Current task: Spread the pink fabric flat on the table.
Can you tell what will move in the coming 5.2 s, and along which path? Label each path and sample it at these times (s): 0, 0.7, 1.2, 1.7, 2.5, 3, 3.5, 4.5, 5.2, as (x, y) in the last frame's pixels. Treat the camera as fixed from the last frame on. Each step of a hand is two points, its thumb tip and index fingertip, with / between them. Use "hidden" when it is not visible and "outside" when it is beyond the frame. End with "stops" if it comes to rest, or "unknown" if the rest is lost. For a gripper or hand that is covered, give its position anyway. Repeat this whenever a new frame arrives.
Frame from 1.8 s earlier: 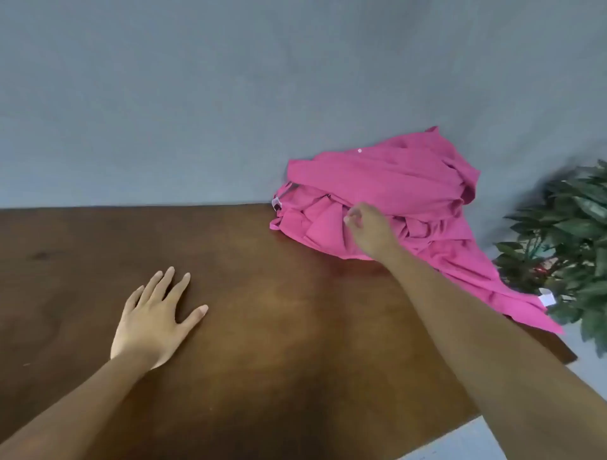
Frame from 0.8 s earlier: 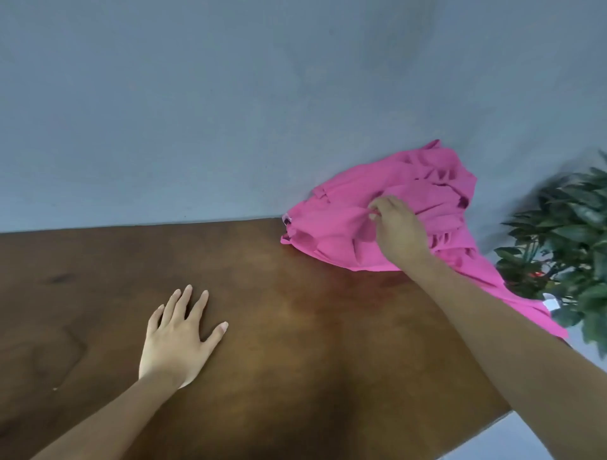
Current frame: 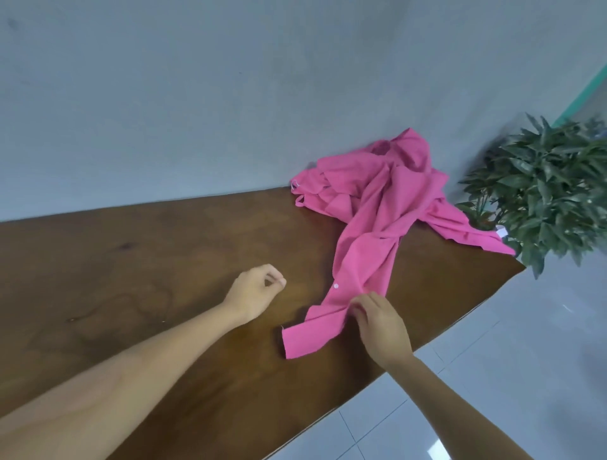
pink fabric sheet: (375, 228) (392, 241) (403, 230) (390, 264) (290, 328) (251, 392) outside hidden hidden
left hand: (284, 281)/(283, 286) (343, 287)/(337, 290) (337, 298)/(342, 306) (293, 319)/(295, 326) (60, 354)/(73, 354) outside outside unknown
right hand: (358, 310)/(352, 311) (388, 287)/(381, 278) (371, 257)/(357, 245) (392, 258)/(376, 246) (364, 305)/(355, 293) (322, 416)/(328, 426) outside outside unknown

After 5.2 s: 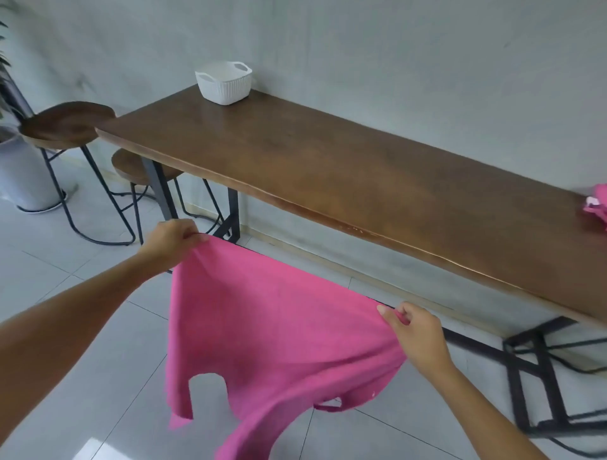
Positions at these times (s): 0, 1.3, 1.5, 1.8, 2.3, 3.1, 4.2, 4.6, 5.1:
pink fabric sheet: (275, 337) (343, 263) (357, 251) (366, 238) (359, 225) (349, 199) (366, 166) (364, 169) (363, 171)
left hand: (203, 236)/(192, 247) (279, 180)/(263, 184) (295, 180)/(278, 182) (299, 181)/(284, 183) (305, 166)/(288, 169) (319, 135)/(304, 134) (339, 114)/(323, 112) (338, 113)/(322, 107) (334, 137)/(325, 129)
right hand: (382, 307)/(403, 329) (455, 246)/(464, 263) (462, 234)/(469, 252) (460, 231)/(462, 240) (448, 213)/(449, 220) (439, 176)/(441, 183) (440, 148)/(444, 152) (439, 146)/(444, 150) (400, 148)/(403, 149)

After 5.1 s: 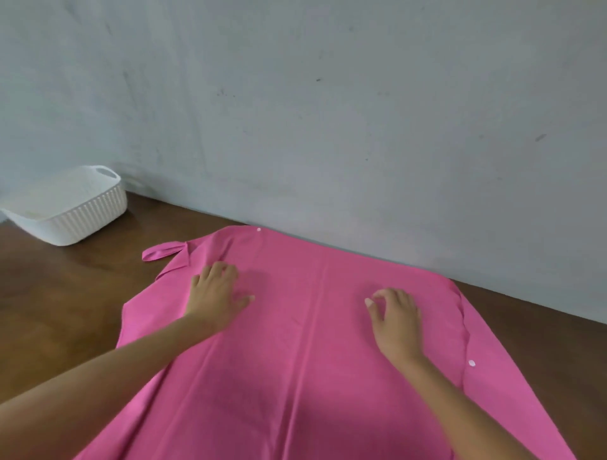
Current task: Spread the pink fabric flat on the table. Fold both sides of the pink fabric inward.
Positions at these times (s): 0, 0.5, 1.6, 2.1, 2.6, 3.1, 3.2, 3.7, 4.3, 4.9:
pink fabric sheet: (308, 356) (320, 375) (273, 374) (242, 406) (196, 439) (199, 432) (204, 430) (236, 397) (244, 381) (198, 362)
left hand: (251, 297)/(235, 280) (155, 411)/(140, 381) (0, 422)/(26, 363) outside outside outside outside outside (138, 276)/(153, 263) (148, 274)/(162, 261)
right hand: (371, 304)/(375, 304) (244, 387)/(251, 367) (211, 417)/(223, 379) (171, 440)/(190, 407) outside/(161, 423) outside/(162, 425) outside/(162, 427) (148, 432)/(168, 404) (182, 357)/(198, 343) (162, 241)/(169, 230)

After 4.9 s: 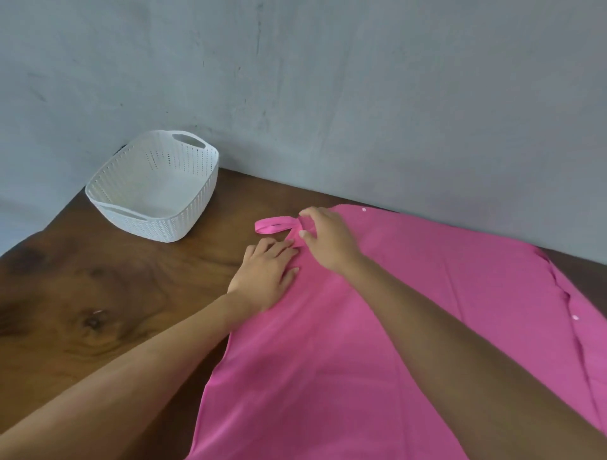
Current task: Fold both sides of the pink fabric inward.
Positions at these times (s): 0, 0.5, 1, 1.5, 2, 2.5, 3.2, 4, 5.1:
pink fabric sheet: (389, 351) (366, 323) (373, 319) (378, 333) (386, 349) (396, 365) (462, 421) (502, 406) (556, 391)
left hand: (297, 267)/(297, 250) (295, 266)/(294, 241) (277, 231)/(270, 211) (273, 214)/(266, 193) (288, 212)/(279, 191) (277, 234)/(277, 218) (429, 421)/(415, 384) outside outside
right hand: (303, 230)/(302, 216) (287, 220)/(280, 208) (313, 207)/(312, 208) (351, 271)/(347, 258) (380, 295)/(390, 276) (393, 315)/(398, 297) outside/(531, 453) outside outside

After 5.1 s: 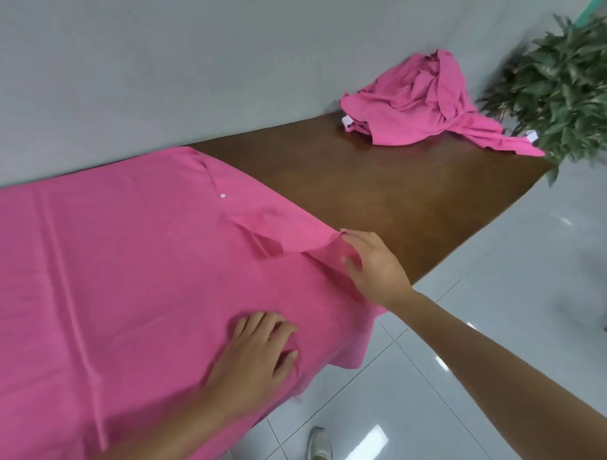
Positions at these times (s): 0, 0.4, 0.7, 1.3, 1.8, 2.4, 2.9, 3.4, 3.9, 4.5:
pink fabric sheet: (161, 289) (186, 300) (223, 303) (247, 310) (254, 303) (271, 304) (276, 296) (289, 282) (293, 264) (248, 234)
left hand: (293, 355)/(293, 333) (297, 351)/(294, 319) (296, 345)/(294, 319) (299, 340)/(297, 308) (303, 340)/(297, 300) (303, 339)/(297, 301) (303, 339)/(297, 301) (303, 340)/(296, 302) (303, 319)/(296, 300) (274, 210)/(260, 201)
right hand: (347, 256)/(344, 237) (366, 229)/(367, 208) (384, 252)/(381, 232) (416, 270)/(422, 275) (420, 219)/(424, 225) (422, 287)/(427, 260) (423, 239)/(427, 219) (431, 214)/(448, 210) (423, 214)/(434, 209) (348, 174)/(342, 176)

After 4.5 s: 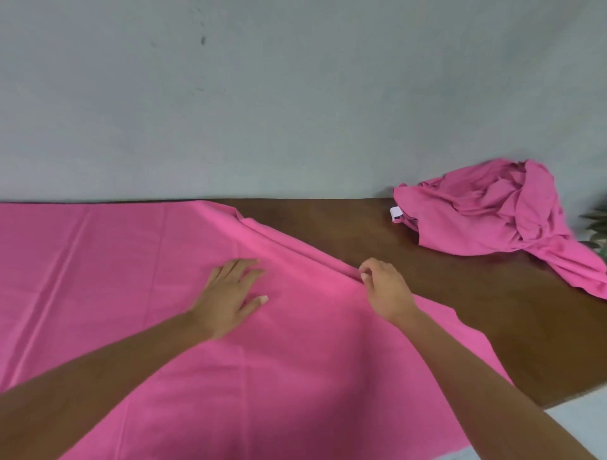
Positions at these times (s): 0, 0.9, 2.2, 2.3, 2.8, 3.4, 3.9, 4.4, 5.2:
pink fabric sheet: (199, 332) (208, 303) (334, 279) (341, 275) (351, 264) (369, 294) (369, 294) (369, 294) (326, 298)
crumpled pink fabric bundle: (493, 211) (493, 211) (493, 211) (493, 211) (496, 210) (519, 227) (549, 254) (558, 254) (558, 254)
left hand: (264, 297)/(260, 278) (287, 270)/(286, 258) (386, 262)/(372, 246) (392, 262)/(373, 243) (387, 254)/(374, 237) (388, 253)/(371, 237) (383, 257)/(370, 240) (386, 260)/(376, 242) (291, 269)/(260, 246)
right hand: (369, 277)/(363, 276) (365, 261)/(356, 252) (406, 228)/(401, 218) (411, 225)/(405, 214) (407, 207)/(405, 195) (440, 254)/(428, 240) (507, 314)/(487, 295) (451, 274)/(442, 261) (388, 225)/(387, 208)

